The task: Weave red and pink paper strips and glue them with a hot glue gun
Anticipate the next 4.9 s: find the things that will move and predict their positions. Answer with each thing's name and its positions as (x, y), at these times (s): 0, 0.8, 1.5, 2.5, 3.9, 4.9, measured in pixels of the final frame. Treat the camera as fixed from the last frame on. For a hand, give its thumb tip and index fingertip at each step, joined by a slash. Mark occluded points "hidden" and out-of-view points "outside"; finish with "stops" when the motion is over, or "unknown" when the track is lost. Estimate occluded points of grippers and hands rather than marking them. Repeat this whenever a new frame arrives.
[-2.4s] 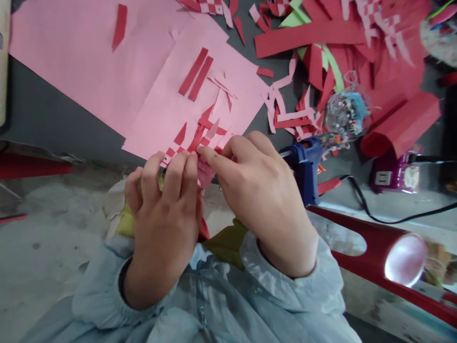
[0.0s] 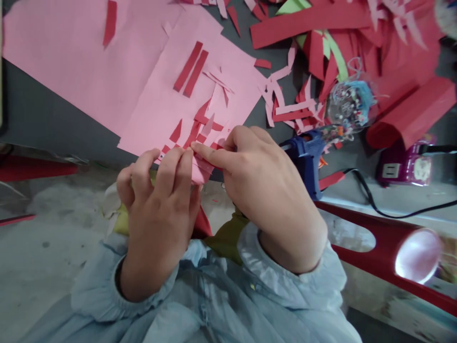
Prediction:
right hand: (225, 154)/(192, 145) (225, 153)/(191, 146) (216, 155)/(196, 156) (227, 174)/(197, 157) (225, 163)/(196, 145) (230, 168)/(200, 151)

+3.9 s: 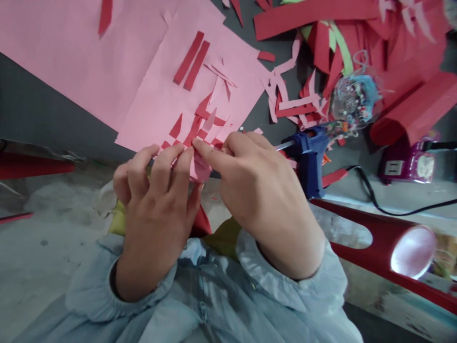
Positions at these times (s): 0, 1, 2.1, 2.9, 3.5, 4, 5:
long red and pink woven paper piece: (191, 141) (191, 141) (192, 141) (195, 142) (187, 150) stops
left hand: (195, 186)/(197, 152) (194, 186)/(203, 150) (194, 184)/(198, 150) (198, 186)/(193, 153) (155, 178)/(143, 184) (161, 183)/(154, 182) (178, 220)/(159, 211)
right hand: (226, 160)/(196, 141) (231, 165)/(200, 148) (239, 172)/(213, 173) (225, 156)/(201, 159) (256, 157)/(228, 143) (258, 181)/(227, 160) (290, 172)/(255, 144)

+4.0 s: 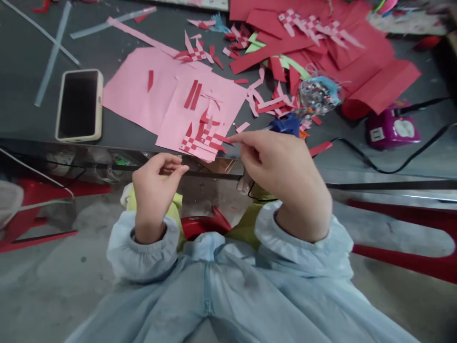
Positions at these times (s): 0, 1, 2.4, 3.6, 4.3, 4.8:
left hand: (185, 166)/(181, 164) (198, 158)/(187, 170) (201, 162)/(208, 145) (207, 167)/(220, 149) (239, 190)/(242, 192) (236, 193)/(237, 196)
right hand: (248, 147)/(228, 143) (266, 137)/(243, 127) (230, 140)/(222, 142) (232, 192)/(229, 192) (250, 199)/(247, 206) (252, 178)/(244, 179)

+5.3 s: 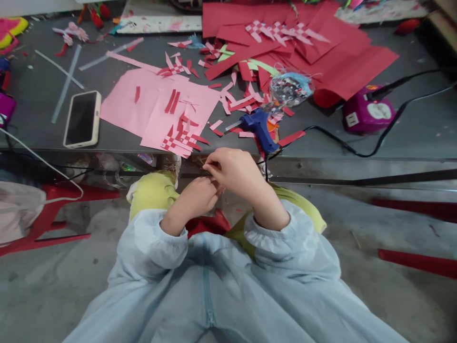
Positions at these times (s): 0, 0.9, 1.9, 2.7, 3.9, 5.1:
long red and pink woven paper piece: (181, 139) (187, 147) (189, 148) (182, 151) (183, 146) (181, 167)
left hand: (217, 190)/(218, 191) (204, 167)/(205, 164) (202, 162)/(200, 171) (194, 166)/(192, 174) (184, 166)/(180, 173) (169, 160)/(172, 170)
right hand: (208, 166)/(208, 169) (225, 178)/(228, 184) (217, 178)/(222, 186) (190, 157)/(206, 171) (189, 157)/(206, 172) (189, 171)/(203, 185)

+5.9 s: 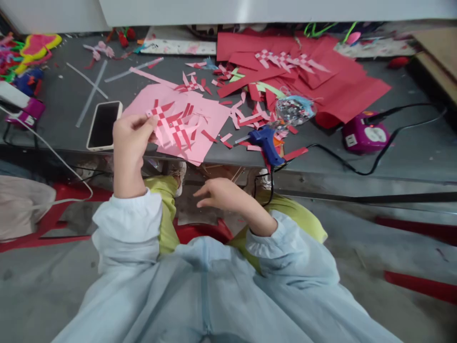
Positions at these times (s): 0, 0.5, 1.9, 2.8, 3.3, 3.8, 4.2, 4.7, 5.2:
small red and pink woven paper piece: (191, 86) (191, 86) (191, 86) (191, 86) (191, 86) (191, 86) (183, 83) (185, 82) (204, 129)
left hand: (160, 115)/(155, 130) (161, 122)/(156, 128) (150, 130)/(146, 110) (179, 128)/(171, 144) (189, 133)/(182, 146) (181, 97)/(182, 99) (173, 93)/(177, 87) (178, 95)/(178, 88) (199, 141)/(191, 133)
right hand: (196, 203)/(197, 203) (184, 193)/(193, 195) (192, 191)/(193, 191) (203, 175)/(208, 182) (210, 183)/(211, 181) (206, 174)/(207, 171) (204, 165)/(206, 165) (206, 152)/(211, 155) (217, 136)/(218, 137)

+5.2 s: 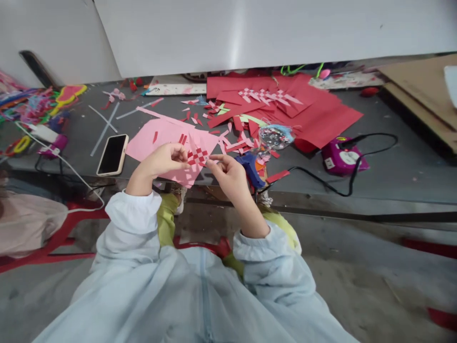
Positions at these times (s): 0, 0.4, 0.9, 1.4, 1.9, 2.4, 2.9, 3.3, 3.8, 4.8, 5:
small red and pink woven paper piece: (196, 158) (205, 178) (212, 189) (199, 160) (206, 159) (206, 158) (204, 165) (206, 167) stops
blue hot glue gun: (248, 163) (248, 163) (248, 163) (248, 163) (251, 161) (259, 153) (277, 147) (260, 152) (253, 155) (253, 160) (251, 162)
left hand: (192, 169)/(185, 162) (202, 177)/(198, 171) (210, 191)/(209, 191) (200, 168)/(192, 166) (210, 171)/(202, 166) (207, 170)/(200, 162) (197, 166)/(196, 160) (206, 182)/(209, 175) (207, 185)/(208, 177) (210, 186)/(208, 177) (210, 182)/(208, 177)
right hand: (207, 164)/(209, 163) (212, 183)/(218, 186) (215, 189)/(216, 189) (261, 165)/(267, 168) (245, 170)/(265, 165) (254, 164)/(266, 160) (276, 158)/(260, 156) (273, 153)/(246, 167) (261, 154)/(248, 176) (256, 162)/(247, 180) (254, 164)/(251, 181)

